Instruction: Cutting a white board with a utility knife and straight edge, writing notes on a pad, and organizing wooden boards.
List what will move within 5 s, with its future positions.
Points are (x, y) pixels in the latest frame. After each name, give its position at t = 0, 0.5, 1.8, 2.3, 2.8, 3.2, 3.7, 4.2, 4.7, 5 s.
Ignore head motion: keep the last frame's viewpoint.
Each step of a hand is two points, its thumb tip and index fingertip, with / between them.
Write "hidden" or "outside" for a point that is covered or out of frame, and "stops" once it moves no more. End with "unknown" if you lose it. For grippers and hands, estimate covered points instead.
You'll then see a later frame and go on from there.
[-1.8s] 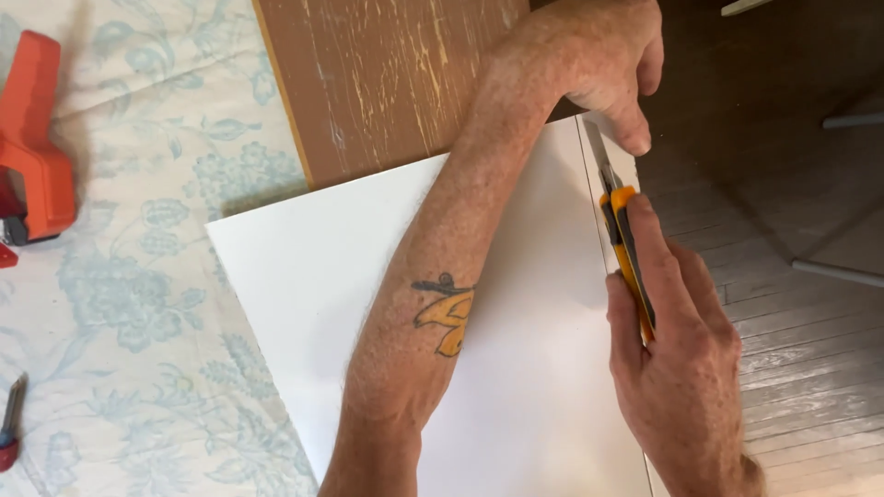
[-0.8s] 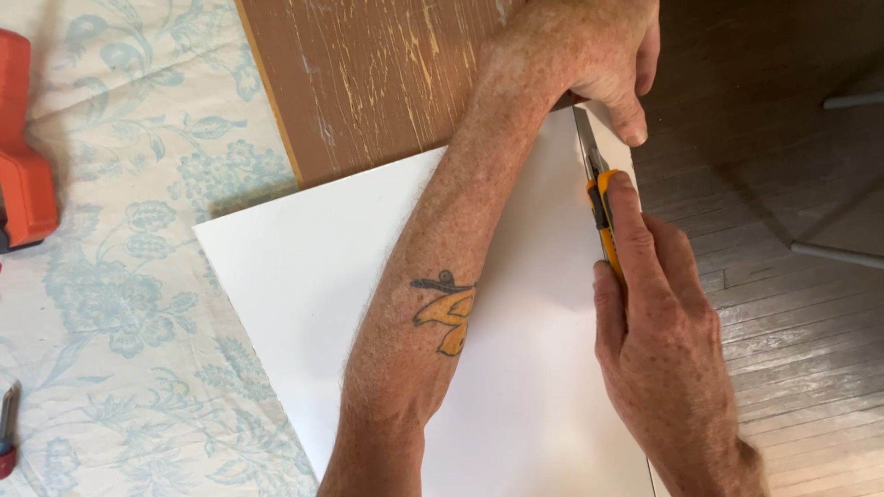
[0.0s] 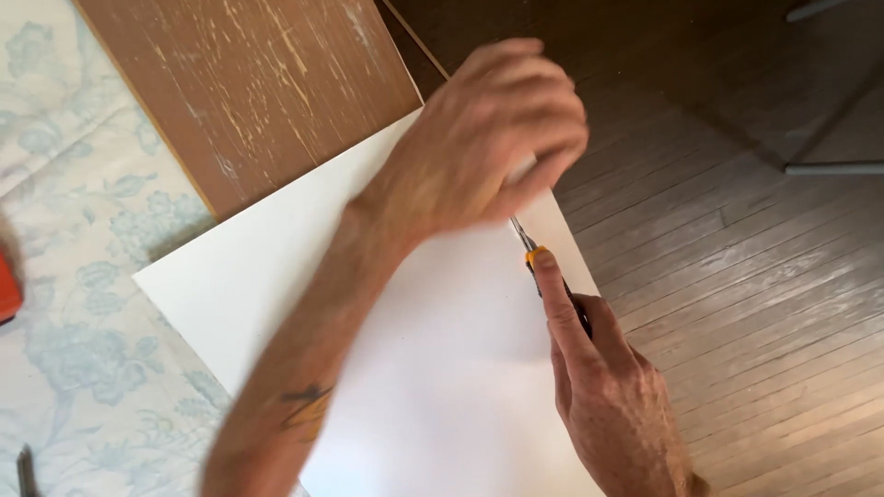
yellow and black utility knife: (540, 265) (545, 272) (631, 455) (641, 482) outside outside (521, 192) (504, 186) (557, 298) (563, 301)
left hand: (566, 166)/(577, 143) (502, 310)/(548, 180) (553, 412)/(634, 335) (572, 430)/(628, 343) (568, 426)/(622, 341) (576, 405)/(644, 327) (496, 242)/(496, 44) (499, 241)/(488, 36) (496, 229)/(513, 82) (493, 320)/(562, 186)
right hand: (552, 334)/(542, 265) (559, 340)/(544, 268) outside/(634, 460) outside/(646, 484) outside outside/(745, 496) (533, 251)/(531, 170) (524, 239)/(505, 155) (569, 346)/(563, 278) (573, 356)/(570, 291)

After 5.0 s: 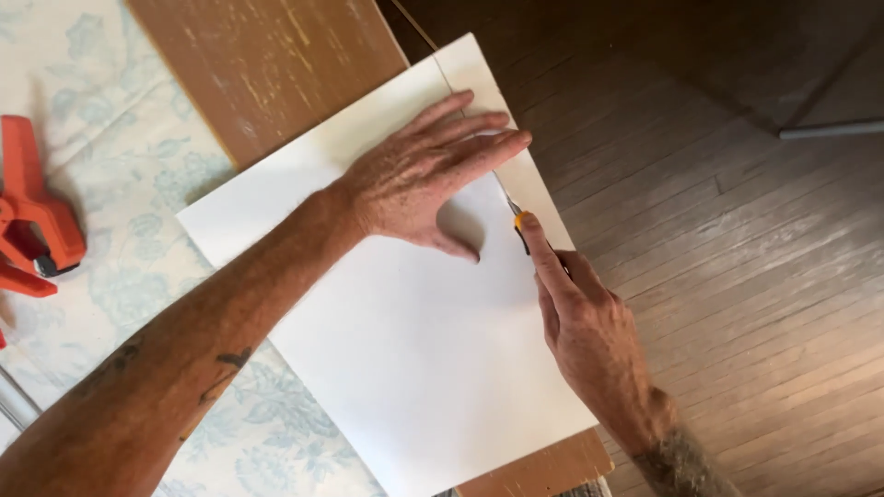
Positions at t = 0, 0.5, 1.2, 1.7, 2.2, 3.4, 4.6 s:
yellow and black utility knife: (526, 232) (542, 268) (595, 376) (612, 402) (648, 478) (566, 294) (590, 345)
left hand: (472, 257)/(519, 130) (480, 267)/(520, 157) (498, 279)/(548, 188) (532, 334)/(574, 243) (531, 328)/(571, 249) (510, 296)/(546, 186) (512, 295)/(544, 190)
right hand: (537, 280)/(530, 221) (555, 322)/(552, 263) (612, 429)/(603, 376) (627, 447)/(621, 398) outside/(661, 473) (576, 339)/(576, 290) (605, 393)/(598, 342)

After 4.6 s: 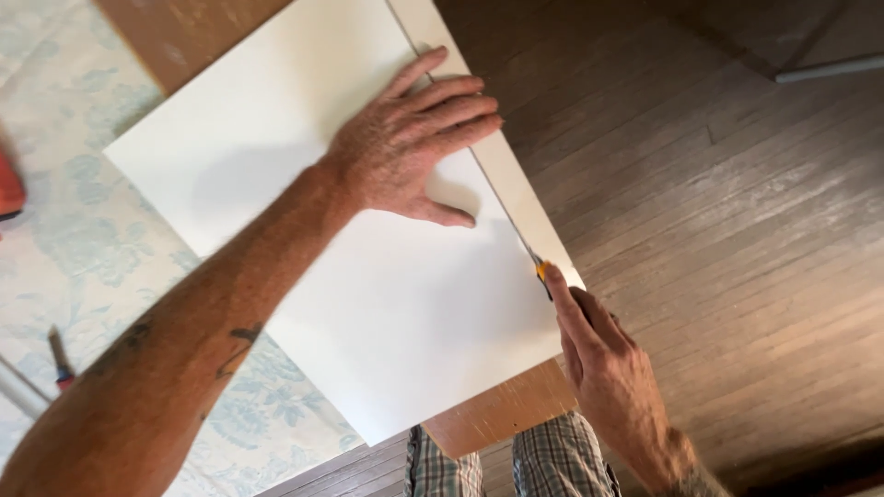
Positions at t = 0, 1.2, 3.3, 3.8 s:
yellow and black utility knife: (547, 277) (468, 135) (598, 363) (609, 323)
left hand: (469, 232)/(497, 118) (410, 111)/outside unknown
right hand: (562, 325)/(554, 273) (488, 184)/(474, 110) (612, 406)/(605, 359) (617, 357)/(610, 307)

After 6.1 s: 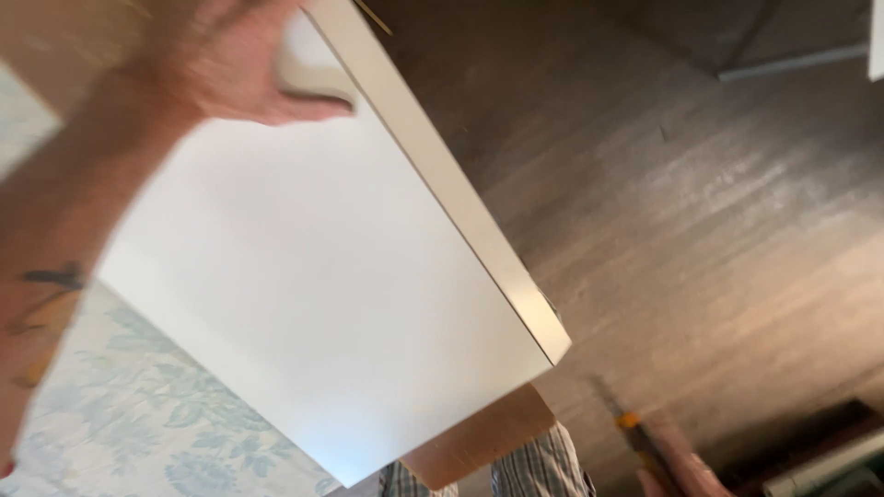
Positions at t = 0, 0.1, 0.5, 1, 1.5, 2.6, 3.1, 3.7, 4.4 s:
yellow and black utility knife: (635, 432) (646, 386) (566, 301) (351, 231) (267, 126) (270, 130) (286, 157) (330, 223) (395, 317)
large white board: hidden hidden (317, 261) (280, 294) stops
narrow white board strip: hidden hidden (444, 195) (385, 268) stops
right hand: (643, 462)/(635, 411) (629, 410)/(651, 372) (543, 326)/(543, 294) (332, 267)/(346, 179) (291, 169)/(247, 81) (296, 161)/(246, 96) (315, 195)/(264, 124) (348, 256)/(308, 189) (414, 349)/(381, 295)

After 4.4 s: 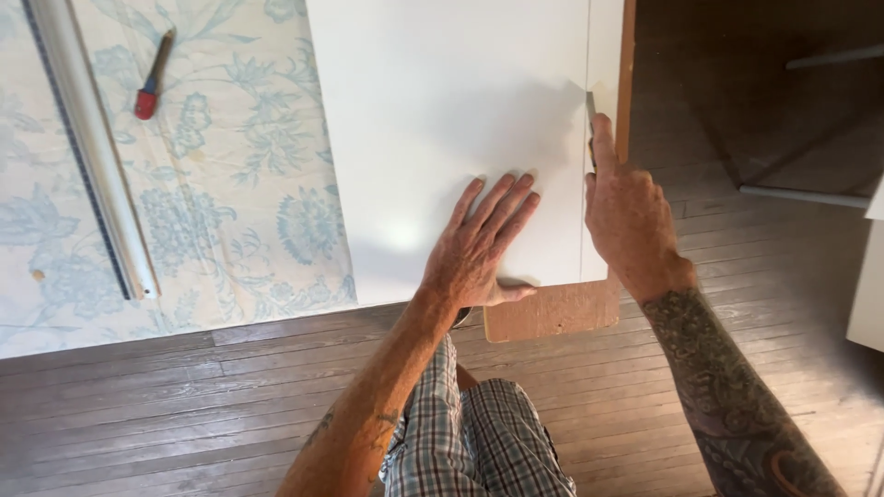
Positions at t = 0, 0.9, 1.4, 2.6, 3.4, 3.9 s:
yellow and black utility knife: (594, 145) (589, 246) (583, 298) (673, 226) (647, 222) (672, 69)
large white board: (456, 110) (456, 110) (456, 110) (462, 124) (491, 121) (473, 106)
narrow white board strip: (604, 90) (604, 90) (604, 90) (641, 110) (649, 109) (639, 76)
left hand: (531, 289)/(539, 193) (527, 290)/(538, 194) (528, 293)/(537, 199) (557, 307)/(563, 216) (580, 302)/(593, 216) (565, 293)/(567, 204)
right hand: (590, 181)/(595, 122) (586, 285)/(590, 230) (581, 335)/(586, 281) (622, 230)/(655, 225) (624, 222)/(623, 217) (645, 97)/(689, 40)

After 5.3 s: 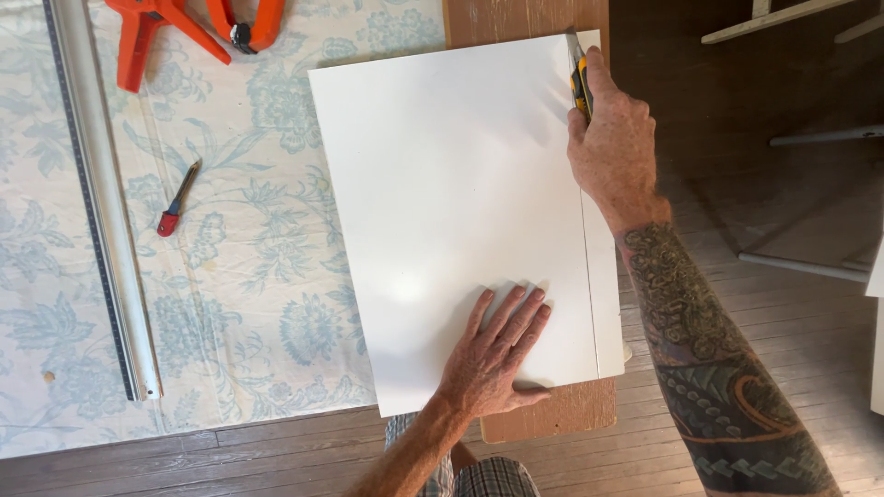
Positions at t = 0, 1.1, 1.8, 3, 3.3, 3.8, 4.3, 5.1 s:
yellow and black utility knife: (580, 83) (575, 85) (580, 150) (587, 250) (584, 250) (582, 264) (640, 245) (569, 324)
large white board: (463, 221) (457, 216) (458, 209) (437, 162) (431, 137) (439, 122) (425, 82) (436, 221)
narrow white board strip: (597, 221) (592, 203) (594, 221) (578, 130) (580, 117) (594, 45) stops
left hand: (551, 399)/(547, 307) (555, 398)/(539, 303) (557, 376)/(539, 280) (541, 285)/(524, 188) (530, 247)/(517, 141) (533, 220)/(522, 120) (516, 267)/(511, 152) (323, 305)/(296, 291)
right hand: (576, 112)/(594, 49) (578, 111)/(578, 52) (581, 169)/(581, 112) (585, 271)/(592, 218) (584, 278)/(592, 224) (576, 292)/(591, 242) (596, 264)/(628, 251) (531, 336)/(548, 324)

